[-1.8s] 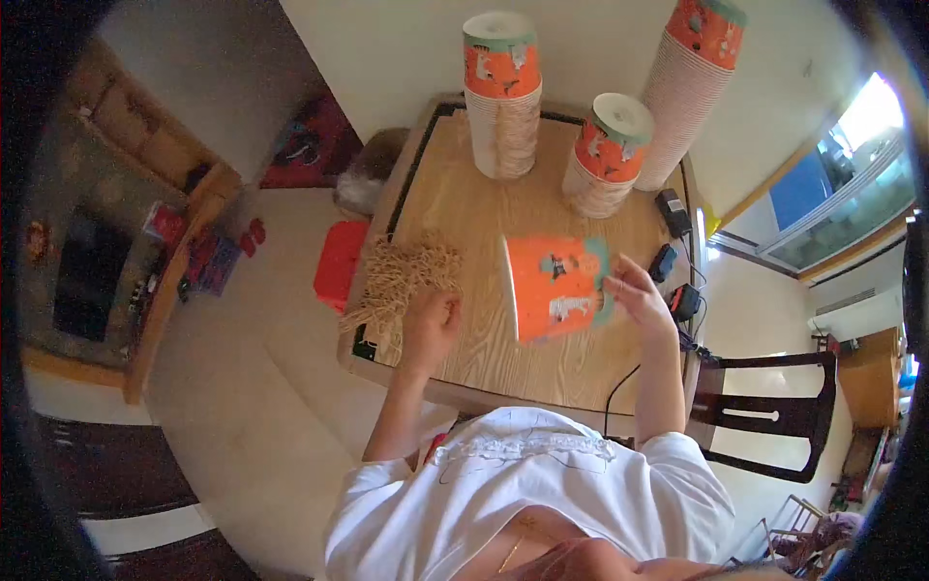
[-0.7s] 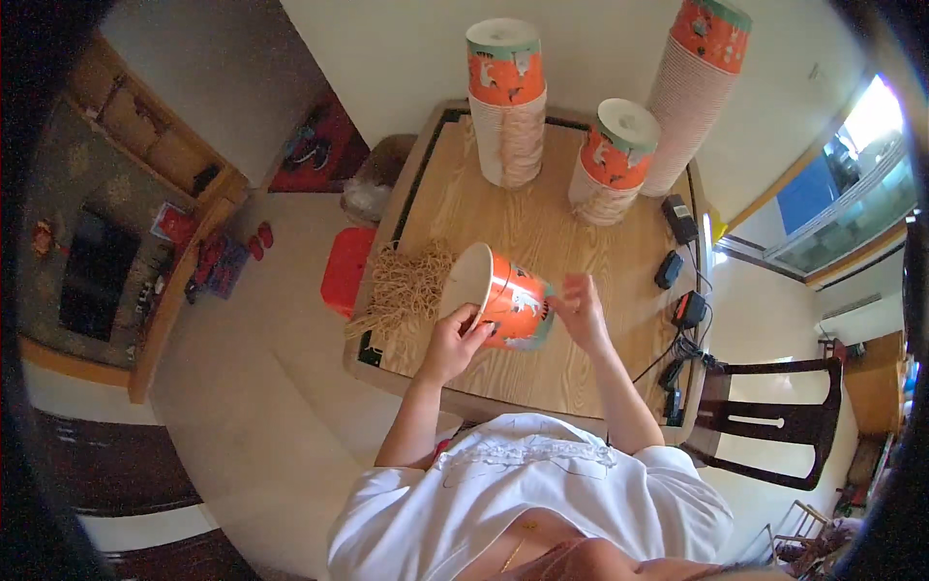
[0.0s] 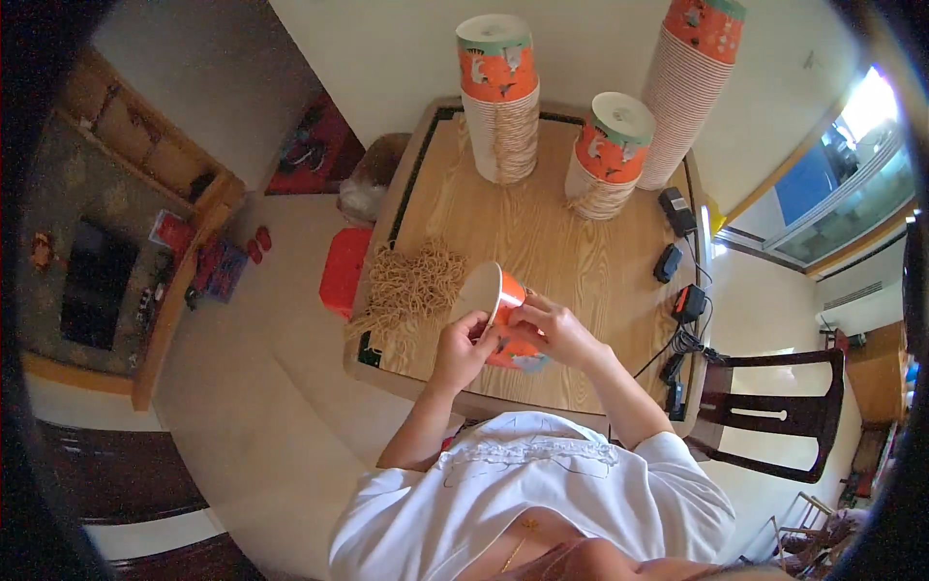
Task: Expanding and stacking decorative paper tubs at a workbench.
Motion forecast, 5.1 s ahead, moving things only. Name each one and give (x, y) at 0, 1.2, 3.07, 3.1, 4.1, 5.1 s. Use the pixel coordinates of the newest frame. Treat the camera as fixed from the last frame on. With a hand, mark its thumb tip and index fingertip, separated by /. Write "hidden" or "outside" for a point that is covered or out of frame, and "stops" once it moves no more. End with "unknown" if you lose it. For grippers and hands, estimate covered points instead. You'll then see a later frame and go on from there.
orange paper tub with green band: (501, 317) (496, 295) (512, 300) (512, 298) (543, 117) (489, 29)
left hand: (500, 329)/(499, 325) (505, 341)/(504, 320) (489, 314)/(486, 302) (488, 314)/(485, 302) (539, 193)/(528, 168) (559, 102)/(561, 96)
right hand: (518, 333)/(517, 323) (527, 296)/(547, 254) (511, 317)/(510, 300) (512, 316)/(510, 299) (590, 171)/(595, 107) (540, 5)/outside

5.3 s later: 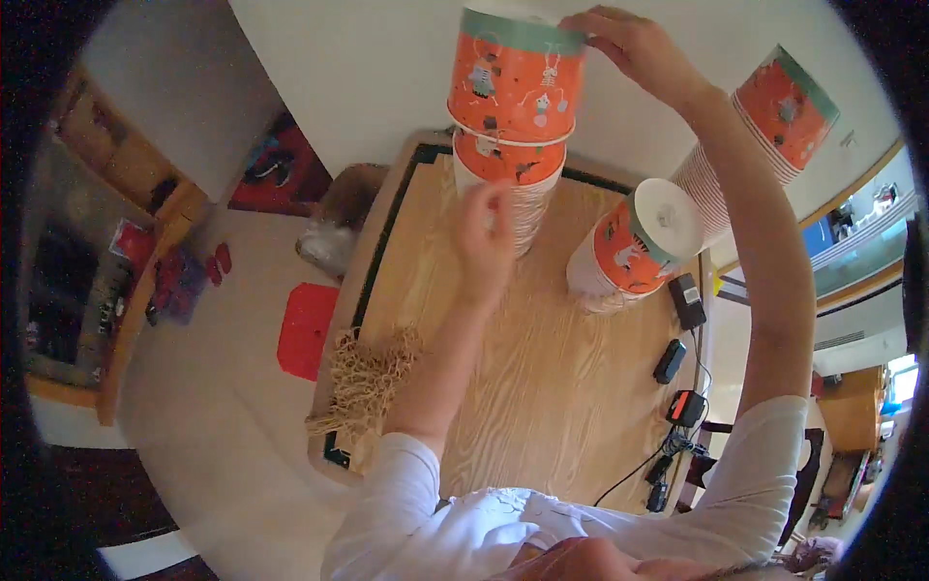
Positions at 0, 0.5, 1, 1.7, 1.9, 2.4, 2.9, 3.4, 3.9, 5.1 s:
orange paper tub with green band: (517, 76) (515, 107) (515, 110) stops
orange paper tub with green band: (647, 237) (647, 237) (647, 237) (647, 237) (649, 240) (669, 216) (590, 416) (579, 411) (536, 448) (465, 438)
left hand: (514, 195)/(510, 179) (481, 186)/(483, 175) (484, 191)/(487, 178) (469, 269)/(472, 248) (482, 365)/(483, 353) (477, 402)/(479, 397) (542, 482)/(526, 437) (514, 496)/(510, 490) (405, 423)/(402, 420) (512, 470)/(514, 453)
right hand: (594, 42)/(569, 25) (585, 90)/(558, 76) (585, 91)/(563, 79) (636, 201)/(633, 172) (668, 270)/(668, 251) (699, 232)/(697, 224) (673, 409)/(677, 396) (618, 441)/(624, 434) (610, 461)/(612, 453) (512, 458)/(529, 445)

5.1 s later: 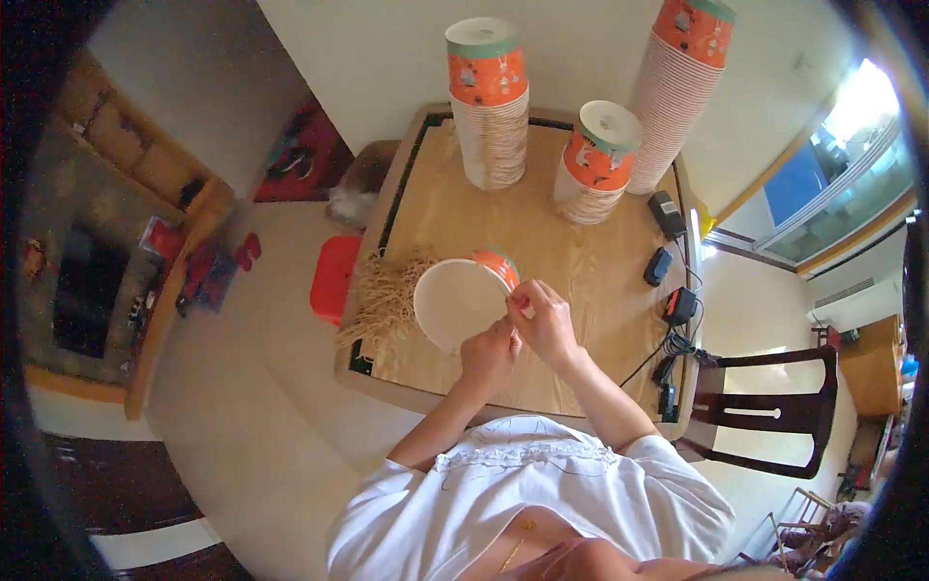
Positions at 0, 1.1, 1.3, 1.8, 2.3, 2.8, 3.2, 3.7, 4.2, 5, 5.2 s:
orange paper tub with green band: (467, 301) (472, 334) (472, 333) (474, 319) (471, 324) (461, 313) (486, 288) (499, 283) (507, 306) (519, 112) (503, 9)
left hand: (513, 338)/(511, 317) (422, 353)/(415, 349) (443, 357)/(421, 364) (434, 354)/(436, 358) (427, 358)/(424, 350) (503, 331)/(499, 322) (475, 308)/(470, 297) (488, 312)/(485, 297) (488, 305)/(487, 298) (474, 211)/(465, 192) (477, 165)/(470, 152)
right hand: (507, 310)/(520, 296) (513, 309)/(512, 317) (514, 316)/(514, 320) (520, 324)/(519, 324) (511, 331)/(512, 331) (510, 314)/(513, 308) (513, 295)/(521, 263) (517, 299)/(516, 289) (511, 310)/(506, 295) (585, 141)/(580, 94) (570, 25)/outside

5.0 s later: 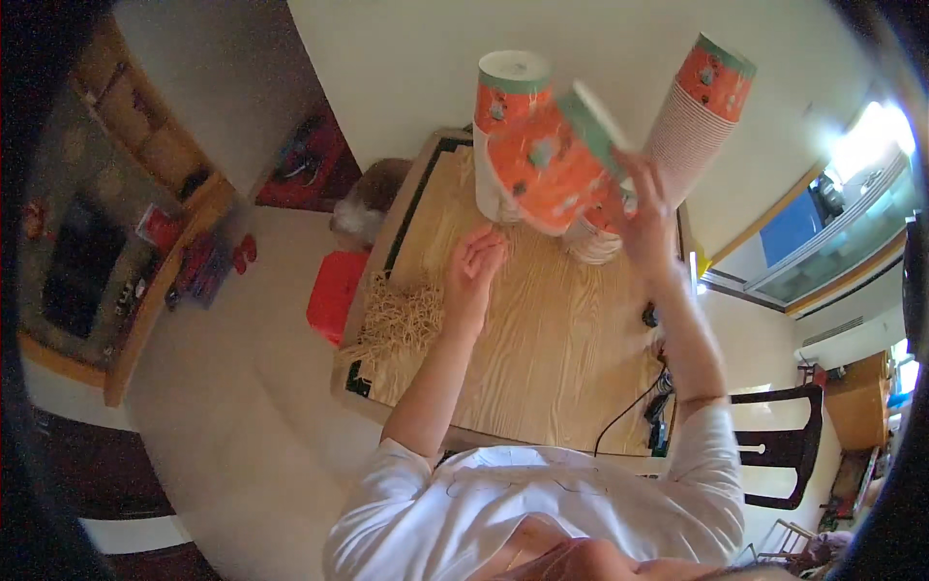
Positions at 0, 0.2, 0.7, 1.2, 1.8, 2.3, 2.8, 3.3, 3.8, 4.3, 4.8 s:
orange paper tub with green band: (559, 160) (555, 53) (519, 51) (512, 77) (509, 87) (514, 91) stops
orange paper tub with green band: (607, 212) (607, 212) (607, 212) (607, 212) (607, 212) (607, 212) (614, 188) (647, 138) (564, 297) (540, 336) (542, 344)
orange paper tub with green band: hidden hidden hidden hidden hidden hidden hidden hidden (509, 305) (494, 339) (493, 353)
left hand: (498, 249)/(489, 229) (501, 202)/(495, 188) (514, 162)/(513, 143) (498, 146)/(499, 131) (491, 155)/(496, 138) (494, 158)/(499, 141) (541, 274)/(547, 258) (541, 268)/(541, 256) (453, 297)/(473, 297) (478, 325)/(497, 330) (480, 338)/(484, 339)
right hand: (613, 192)/(616, 148) (612, 76)/(589, 37) (564, 62)/(537, 31) (551, 83)/(526, 61) (545, 97)/(521, 72) (558, 110)/(544, 84) (629, 202)/(631, 192) (675, 164)/(683, 156) (611, 316)/(622, 314) (579, 352)/(590, 350) (574, 353)/(582, 349)

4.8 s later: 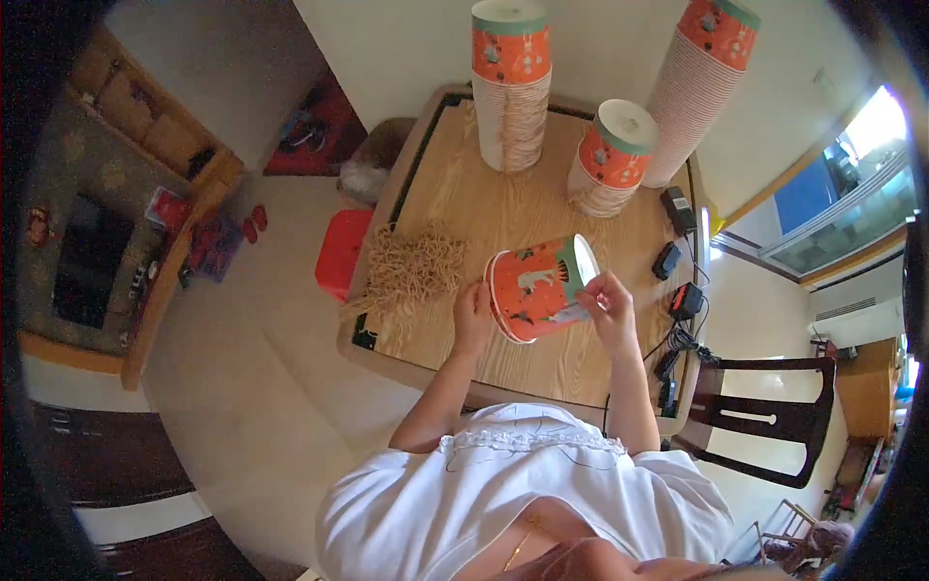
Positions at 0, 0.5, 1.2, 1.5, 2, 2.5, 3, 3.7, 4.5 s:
orange paper tub with green band: (544, 286) (609, 274) (604, 283) stops
orange paper tub with green band: (496, 298) (486, 283) (487, 241) (489, 256) (498, 247) (515, 249) (514, 254) (478, 238) (485, 257)
left hand: (483, 284)/(488, 286) (431, 279)/(444, 276) (452, 252)/(463, 248) (505, 275)/(518, 273) (475, 317)/(469, 294) (440, 278)/(433, 271) (451, 286)/(450, 278) (472, 240)/(486, 253) (486, 276)/(494, 293)
right hand: (578, 298)/(587, 294) (650, 286)/(659, 287) (572, 304)/(580, 281) (535, 270)/(544, 268) (530, 272)/(531, 262) (553, 279)/(558, 280) (548, 283)/(552, 272) (520, 301)/(523, 283) (516, 275)/(512, 270)

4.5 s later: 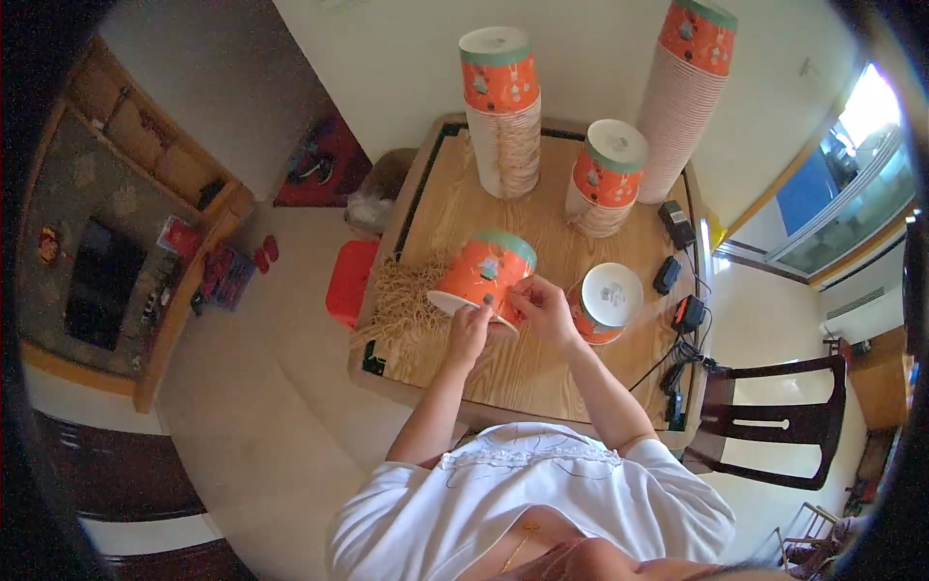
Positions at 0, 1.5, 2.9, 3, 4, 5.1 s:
orange paper tub with green band: (483, 282) (476, 270) (513, 22) (513, 24) (500, 69) (496, 71)
left hand: (485, 300)/(493, 316) (456, 283)/(459, 272) (462, 213)/(461, 207) (463, 202)/(461, 195) (491, 129)/(491, 112) (488, 283)/(490, 271)
right hand: (513, 298)/(510, 294) (524, 304)/(522, 295) (565, 25)/outside (564, 26)/outside (544, 52)/(516, 35) (590, 269)/(591, 245)

